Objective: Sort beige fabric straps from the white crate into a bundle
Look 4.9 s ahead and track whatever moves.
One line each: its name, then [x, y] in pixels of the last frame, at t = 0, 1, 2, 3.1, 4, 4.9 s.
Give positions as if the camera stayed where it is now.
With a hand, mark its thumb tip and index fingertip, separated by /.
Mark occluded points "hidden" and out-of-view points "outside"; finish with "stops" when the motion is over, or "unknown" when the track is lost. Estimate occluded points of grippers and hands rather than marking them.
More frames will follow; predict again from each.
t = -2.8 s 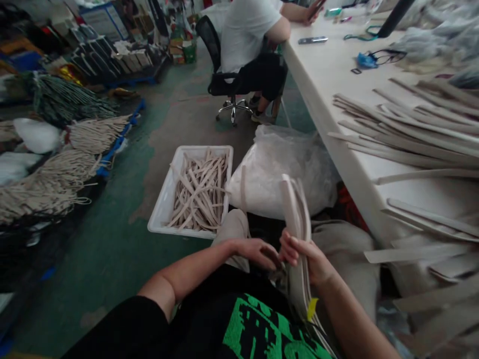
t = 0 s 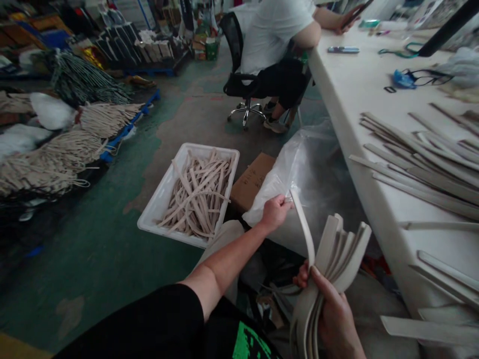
bundle of beige straps: [318, 284] [322, 299] [304, 290] [298, 286] [296, 284] [248, 275]
large clear plastic bag: [311, 189] [302, 203] [286, 200] [289, 198] [291, 201] [284, 210]
beige fabric strap: [305, 227] [312, 226] [292, 227] [278, 224] [276, 227] [217, 240]
left hand: [291, 203]/[285, 209] [263, 229]/[261, 225] [229, 229]/[225, 235] [243, 224]/[240, 221] [243, 238]/[240, 239] [227, 291]/[218, 287]
right hand: [310, 268]/[307, 271] [319, 269]/[310, 266] [299, 265]/[298, 267] [284, 261]/[286, 264] [282, 260]/[284, 266] [231, 257]/[230, 263]

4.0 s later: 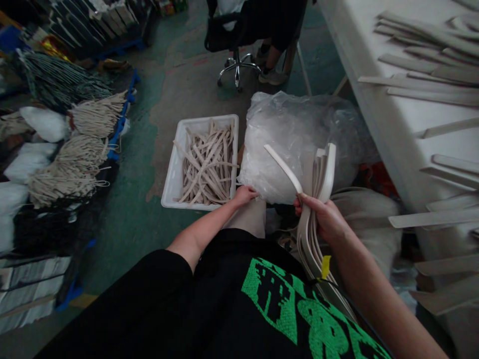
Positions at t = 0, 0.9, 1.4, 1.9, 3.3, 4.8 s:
bundle of beige straps: [310, 211] [266, 217] [266, 217] [268, 216] [297, 211] [268, 217]
beige fabric strap: [286, 170] [233, 196] [234, 193] [236, 193] [260, 173] [242, 186]
clear plastic sleeve: hidden [243, 222] [251, 220] [255, 222] [36, 105] [215, 202]
left hand: [257, 195]/[254, 196] [251, 230]/[242, 230] [254, 213]/[255, 217] [257, 220]/[256, 216] [29, 108]/[49, 96] [225, 188]/[230, 193]
right hand: [295, 195]/[297, 201] [249, 207]/[249, 211] [251, 207]/[254, 209] [254, 206]/[255, 207] [283, 192]/[288, 200] [251, 209]/[256, 215]

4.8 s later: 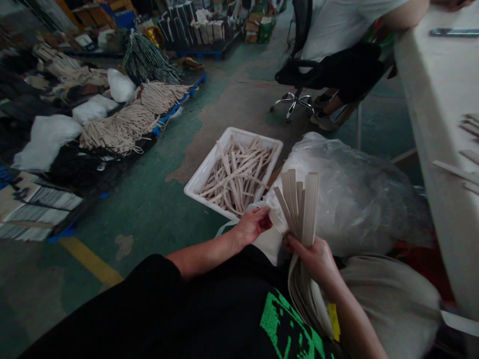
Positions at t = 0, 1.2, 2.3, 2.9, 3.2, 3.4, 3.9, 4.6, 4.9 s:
bundle of beige straps: [302, 249] [297, 240] [303, 252] [303, 247] [306, 250] [311, 250] [309, 252] [346, 257] [317, 247]
beige fabric strap: [284, 209] [260, 209] [275, 220] [280, 224] [280, 226] [283, 232] [303, 272] [282, 233] [269, 234]
clear plastic sleeve: [251, 211] [237, 206] [262, 205] [274, 213] [270, 212] [275, 215] [272, 233] [270, 222] [266, 219]
left hand: [269, 204]/[267, 210] [274, 225]/[270, 225] [276, 217]/[267, 217] [285, 226]/[276, 225] [283, 225]/[274, 224] [287, 233]/[279, 231] [300, 265]/[285, 263] [250, 186]/[251, 189] [266, 187]/[267, 183]
right hand: [289, 234]/[288, 242] [282, 234]/[285, 245] [285, 242]/[289, 250] [285, 236]/[290, 244] [288, 241]/[289, 248] [294, 236]/[293, 242] [288, 249]/[283, 243] [327, 250]/[323, 255] [304, 235]/[303, 241]

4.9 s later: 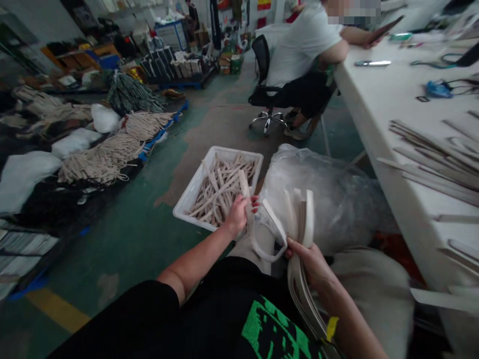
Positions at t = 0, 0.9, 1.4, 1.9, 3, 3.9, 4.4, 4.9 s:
bundle of beige straps: [301, 249] [317, 252] [312, 251] [308, 252] [324, 255] [319, 242] [316, 245] [311, 250]
beige fabric strap: [258, 244] [269, 254] [268, 257] [267, 255] [182, 149] hidden hidden hidden
clear plastic sleeve: [253, 229] [254, 257] [256, 262] [249, 267] [182, 145] hidden hidden hidden
left hand: [249, 198]/[250, 195] [289, 249]/[274, 259] [297, 252]/[289, 256] [267, 261]/[258, 269] [187, 156]/[184, 151] [246, 195]/[246, 197] [247, 174]/[241, 174] [251, 219]/[247, 226]
right hand: [287, 239]/[288, 246] [308, 234]/[306, 238] [299, 236]/[304, 240] [295, 238]/[300, 243] [309, 238]/[308, 243] [306, 235]/[303, 245] [304, 232]/[300, 242] [299, 235]/[297, 242]

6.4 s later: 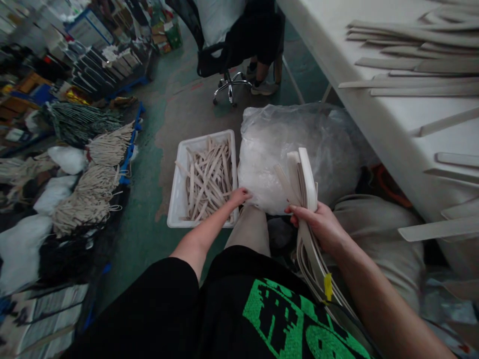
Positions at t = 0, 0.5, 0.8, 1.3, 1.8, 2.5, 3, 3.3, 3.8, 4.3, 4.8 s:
bundle of beige straps: [306, 219] [305, 222] [308, 223] [306, 224] [299, 224] [289, 228] [291, 231] [288, 230] [282, 239] [284, 233] [278, 237]
large clear plastic bag: [299, 158] [297, 162] [296, 165] [294, 170] [292, 164] stops
clear plastic sleeve: hidden hidden hidden hidden hidden [225, 223] [177, 196] [190, 213] [249, 224] [251, 230] [214, 199]
beige fabric strap: hidden hidden hidden hidden hidden hidden hidden hidden [255, 203] [256, 202] [246, 212]
right hand: [289, 206]/[288, 210] [287, 212]/[287, 216] [290, 213]/[289, 217] [290, 214]/[288, 216] [282, 214]/[284, 215] [269, 219]/[276, 221] [270, 220]/[277, 222] [269, 220]/[271, 222] [261, 227]/[269, 225] [265, 225]/[272, 222] [260, 226]/[264, 236]

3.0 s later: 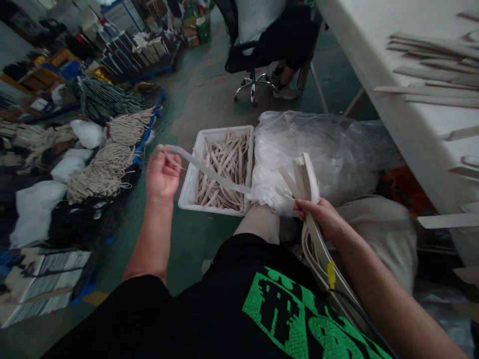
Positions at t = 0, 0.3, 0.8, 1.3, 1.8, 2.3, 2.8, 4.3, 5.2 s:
bundle of beige straps: [311, 214] [310, 212] [303, 219] [305, 215] [301, 214] [291, 217] [282, 217] [269, 218] [276, 215]
clear plastic sleeve: [206, 170] [217, 186] [271, 204] [270, 210] [237, 179] [235, 181] [229, 191] [224, 210] [237, 202]
beige fabric strap: hidden hidden [280, 184] [282, 184] [272, 191] [263, 196] [261, 206] [245, 210] [260, 220]
left hand: [154, 148]/[158, 149] [231, 174]/[227, 173] [284, 218]/[279, 197] [291, 229]/[283, 232] [233, 172]/[235, 178] [239, 176]/[242, 182] [245, 191]/[249, 195] [253, 215]/[252, 219] [247, 208]/[249, 209]
right hand: [293, 201]/[298, 206] [293, 200]/[292, 205] [285, 205]/[290, 207] [288, 205]/[294, 205] [286, 203]/[285, 215] [275, 206]/[277, 218] [263, 214]/[268, 221] [254, 219]/[263, 223] [260, 217]/[268, 222]

